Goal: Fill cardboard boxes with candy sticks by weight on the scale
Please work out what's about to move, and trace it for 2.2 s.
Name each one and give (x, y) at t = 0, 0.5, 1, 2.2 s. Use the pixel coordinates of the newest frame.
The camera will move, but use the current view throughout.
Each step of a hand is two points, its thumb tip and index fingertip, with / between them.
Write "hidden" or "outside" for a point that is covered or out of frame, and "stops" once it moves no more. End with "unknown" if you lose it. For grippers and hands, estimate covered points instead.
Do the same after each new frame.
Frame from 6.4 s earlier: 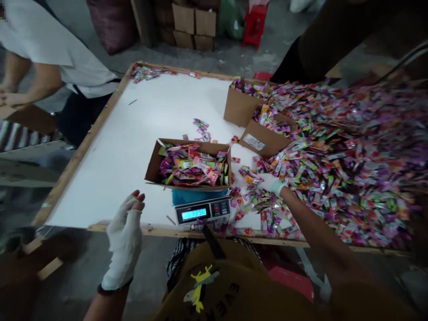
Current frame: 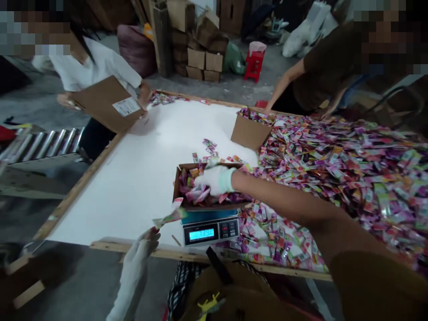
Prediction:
green and pink candy stick: (170, 217) (136, 234) (141, 234) hidden
small bunch of candy sticks: (198, 191) (219, 162) hidden hidden
left hand: (149, 235)/(152, 231) (161, 223)/(161, 218) (162, 236)/(149, 233) unknown
right hand: (213, 192)/(201, 187) (223, 170)/(217, 166) (281, 196)/(283, 175) (278, 184)/(273, 176)

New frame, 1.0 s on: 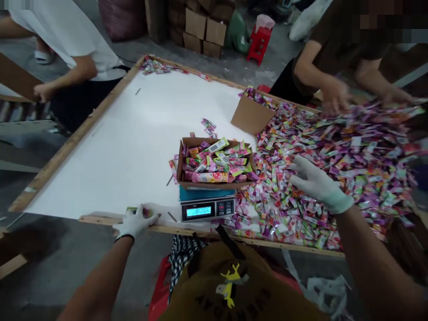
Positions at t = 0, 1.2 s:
right hand: (283, 176)/(285, 157) (286, 162)/(281, 155)

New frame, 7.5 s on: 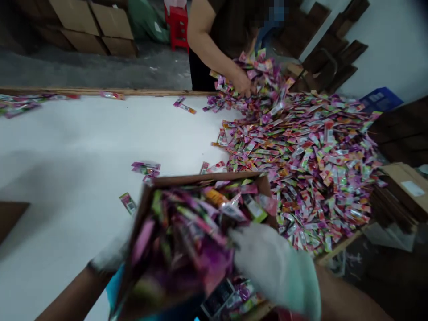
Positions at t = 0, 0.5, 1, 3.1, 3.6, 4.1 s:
cardboard box of candy sticks: (197, 241) outside outside stops
right hand: (235, 252)/(228, 252) outside (241, 252)/(239, 226) unknown

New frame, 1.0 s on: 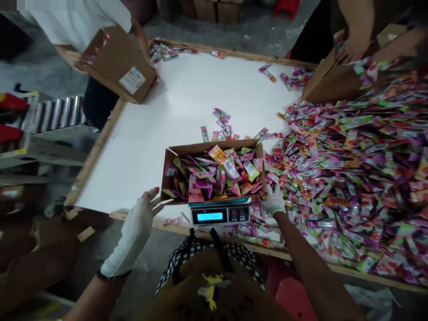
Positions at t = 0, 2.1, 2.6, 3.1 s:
handful of candy sticks: hidden (384, 153) (246, 150) hidden
left hand: (149, 196)/(156, 194) (154, 247)/(163, 232) (164, 246)/(170, 232) (154, 244)/(160, 230)
right hand: (261, 202)/(268, 186) (367, 183)/(358, 161) (264, 175)/(258, 152) unknown

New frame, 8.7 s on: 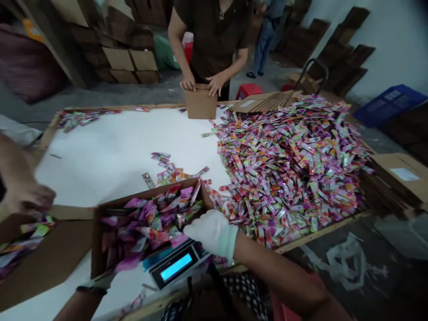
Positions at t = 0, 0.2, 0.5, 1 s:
cardboard box of candy sticks: (152, 227) (142, 232) (160, 223) (160, 223)
right hand: (195, 237)/(192, 236) (179, 246)/(169, 239) (238, 220)/(256, 206) (248, 227)/(249, 210)

